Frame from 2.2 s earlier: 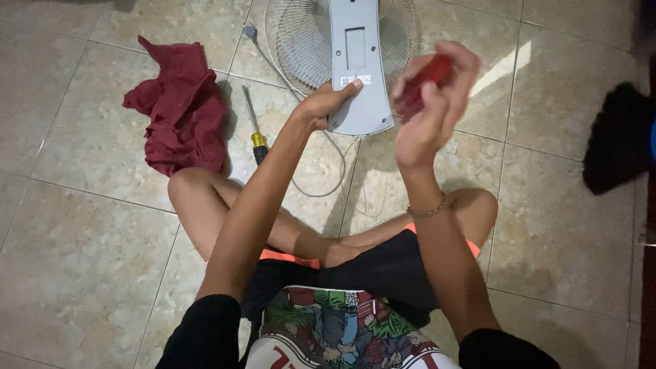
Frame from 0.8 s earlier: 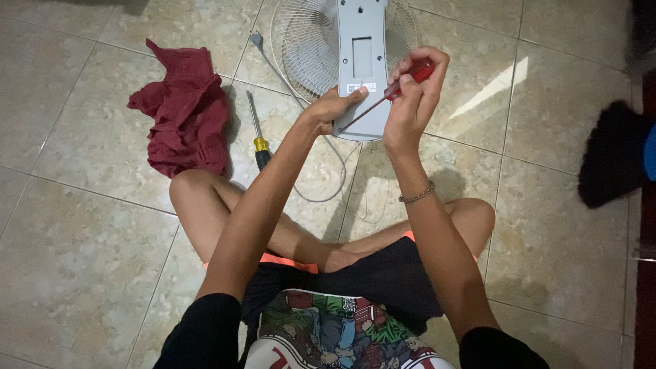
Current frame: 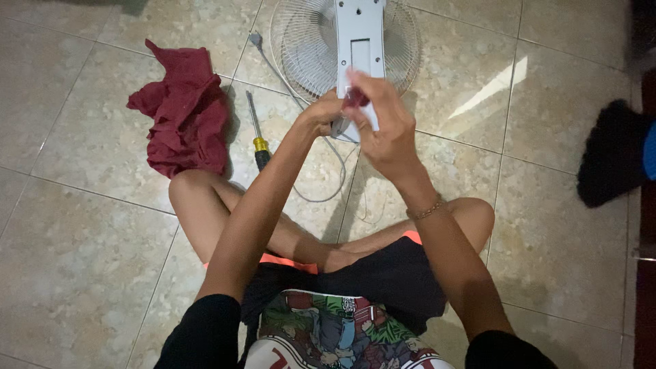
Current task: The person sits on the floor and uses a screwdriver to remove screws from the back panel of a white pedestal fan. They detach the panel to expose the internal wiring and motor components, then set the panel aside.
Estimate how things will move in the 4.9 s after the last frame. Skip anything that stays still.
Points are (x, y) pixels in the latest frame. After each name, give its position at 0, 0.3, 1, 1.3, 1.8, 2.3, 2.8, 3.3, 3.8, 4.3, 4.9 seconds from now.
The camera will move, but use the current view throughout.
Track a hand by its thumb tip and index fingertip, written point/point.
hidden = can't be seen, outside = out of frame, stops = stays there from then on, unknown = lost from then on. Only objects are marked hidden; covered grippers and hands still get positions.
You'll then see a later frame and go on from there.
red-handled screwdriver: (354, 100) (356, 106) (360, 106) (393, 102) (389, 158) (389, 158) (414, 132) (406, 96) (388, 10) (388, 25) (367, 28)
right hand: (348, 111)/(354, 81) (347, 106)/(351, 85) (356, 103)/(357, 70) (406, 95)/(416, 61) (334, 137)/(347, 131) (339, 134)/(349, 131) (403, 129)/(409, 132) (418, 103)/(421, 102) outside outside (365, 11)/outside

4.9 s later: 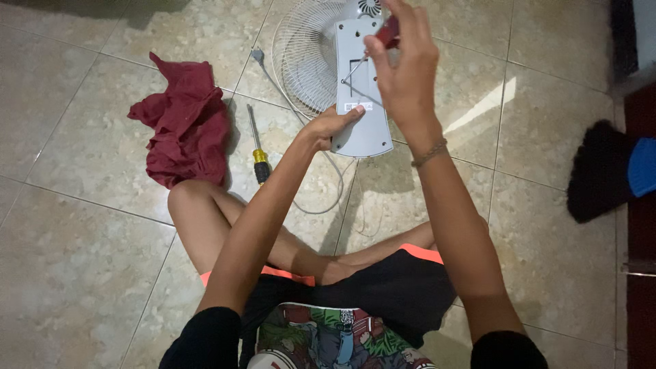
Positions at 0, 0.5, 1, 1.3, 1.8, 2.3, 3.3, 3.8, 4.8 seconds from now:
red-handled screwdriver: (371, 51) (351, 48) (357, 41) (359, 45) (368, 43) (371, 46) (368, 49) (363, 51) (372, 48)
right hand: (370, 36)/(385, 5) (338, 37)/(346, 13) (354, 25)/(356, 4) (359, 26)/(363, 9) (367, 28)/(383, 8) (374, 29)/(384, 20) (363, 35)/(374, 24) (361, 36)/(365, 20) (379, 28)/(381, 13)

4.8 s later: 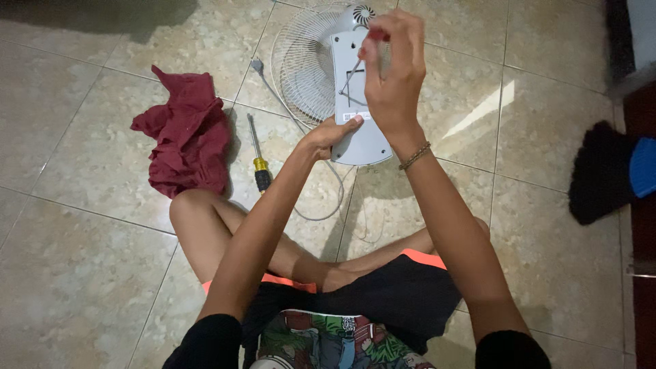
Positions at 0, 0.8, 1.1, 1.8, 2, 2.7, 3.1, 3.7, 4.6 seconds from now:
gray fan back panel: (357, 96) (357, 98) (357, 97) (355, 96) (354, 96) (351, 96) (354, 97) (344, 102) (347, 103)
red-handled screwdriver: (364, 56) (372, 54) (416, 36) (390, 105) (386, 104) (383, 102) (384, 104) (409, 150) (439, 86)
left hand: (360, 118)/(362, 119) (360, 119)/(360, 119) (360, 119)/(359, 119) (357, 125)/(358, 124) (358, 123)/(358, 123) (355, 123)/(357, 123) (356, 125)/(354, 123) (348, 125)/(350, 123) (350, 125)/(351, 122)
right hand: (370, 37)/(371, 23) (381, 39)/(393, 2) (447, 16)/outside (342, 92)/(346, 93) (346, 88)/(348, 86) (339, 87)/(340, 86) (336, 100)/(338, 85) (403, 134)/(404, 142) (479, 47)/(466, 52)

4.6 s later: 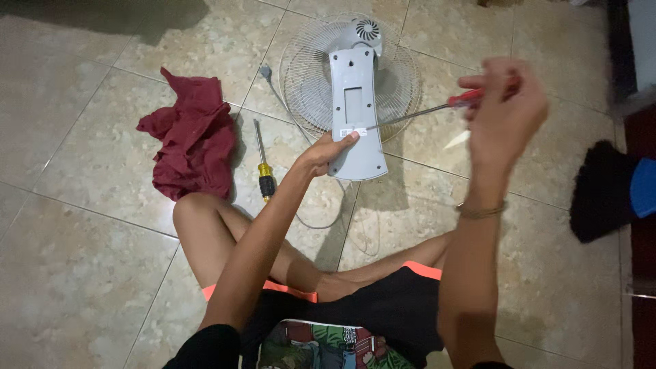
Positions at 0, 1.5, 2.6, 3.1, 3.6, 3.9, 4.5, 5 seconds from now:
gray fan back panel: (355, 113) (362, 114) (361, 115) (364, 120) (364, 122) (363, 116) (432, 99) (442, 121)
red-handled screwdriver: (451, 104) (411, 181) stops
yellow and black screwdriver: (263, 163) (263, 163) (435, 170) (389, 164) (378, 159) (376, 159) (423, 171) (424, 186)
left hand: (357, 134)/(357, 131) (340, 120)/(360, 128) (356, 125)/(339, 111) (345, 122)/(346, 109) (343, 124)/(348, 115) (339, 118)/(366, 125) (332, 120)/(357, 128) (320, 125)/(340, 128)
right hand: (488, 64)/(475, 68) (364, 192)/(367, 189) (430, 201)/(441, 178) (384, 190)/(400, 168) (370, 183)/(391, 164) (367, 184)/(389, 169) (403, 194)/(433, 183) (401, 210)/(434, 200)

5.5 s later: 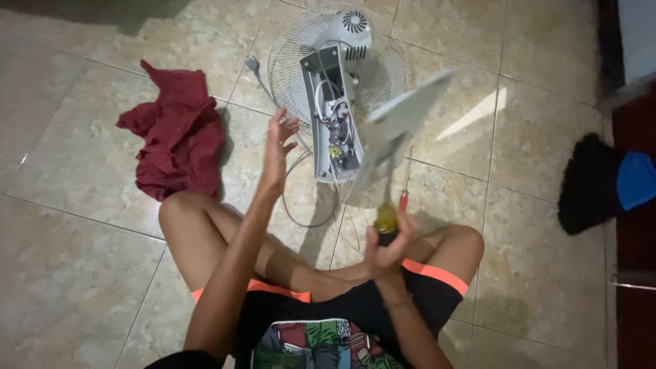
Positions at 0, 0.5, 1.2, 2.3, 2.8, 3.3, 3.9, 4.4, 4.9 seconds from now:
white electric fan: (336, 90) (336, 90) (336, 90) (323, 88) (322, 89) (323, 88) (342, 86) (350, 83) (353, 80)
gray fan back panel: (395, 131) (216, 160) (237, 161) stops
yellow and black screwdriver: (387, 203) (266, 202) (282, 189) stops
left hand: (271, 124)/(284, 108) (199, 144)/(222, 138) (235, 148)/(220, 141) (303, 138)/(318, 141) (307, 133)/(322, 140) (299, 131)/(300, 125) (317, 128)/(335, 129) (338, 107)/(367, 113) (341, 102)/(373, 109)
right hand: (369, 228)/(394, 213) (271, 228)/(282, 206) (311, 212)/(318, 201) (348, 162)/(341, 153) (351, 164)/(340, 157) (348, 163)/(336, 155) (387, 162)/(372, 159) (367, 181)/(362, 189) (361, 186)/(356, 196)

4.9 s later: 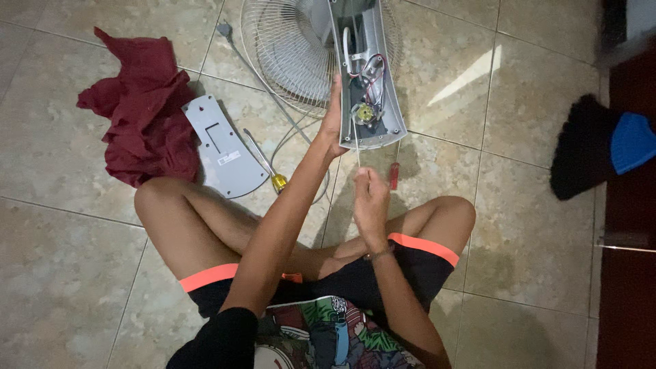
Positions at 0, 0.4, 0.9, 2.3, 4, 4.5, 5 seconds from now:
white electric fan: (348, 49) (351, 49) (325, 49) (343, 30) (334, 33) (335, 44) (339, 55)
left hand: (337, 76)/(371, 83) (336, 72)/(369, 80) (307, 76)/(329, 83) (288, 58)/(284, 58) unknown
right hand: (362, 171)/(356, 180) (360, 171)/(356, 179) (353, 162)/(339, 166) (410, 86)/(389, 90) (380, 124)/(365, 111) (394, 129)/(380, 120) (402, 143)/(392, 145)

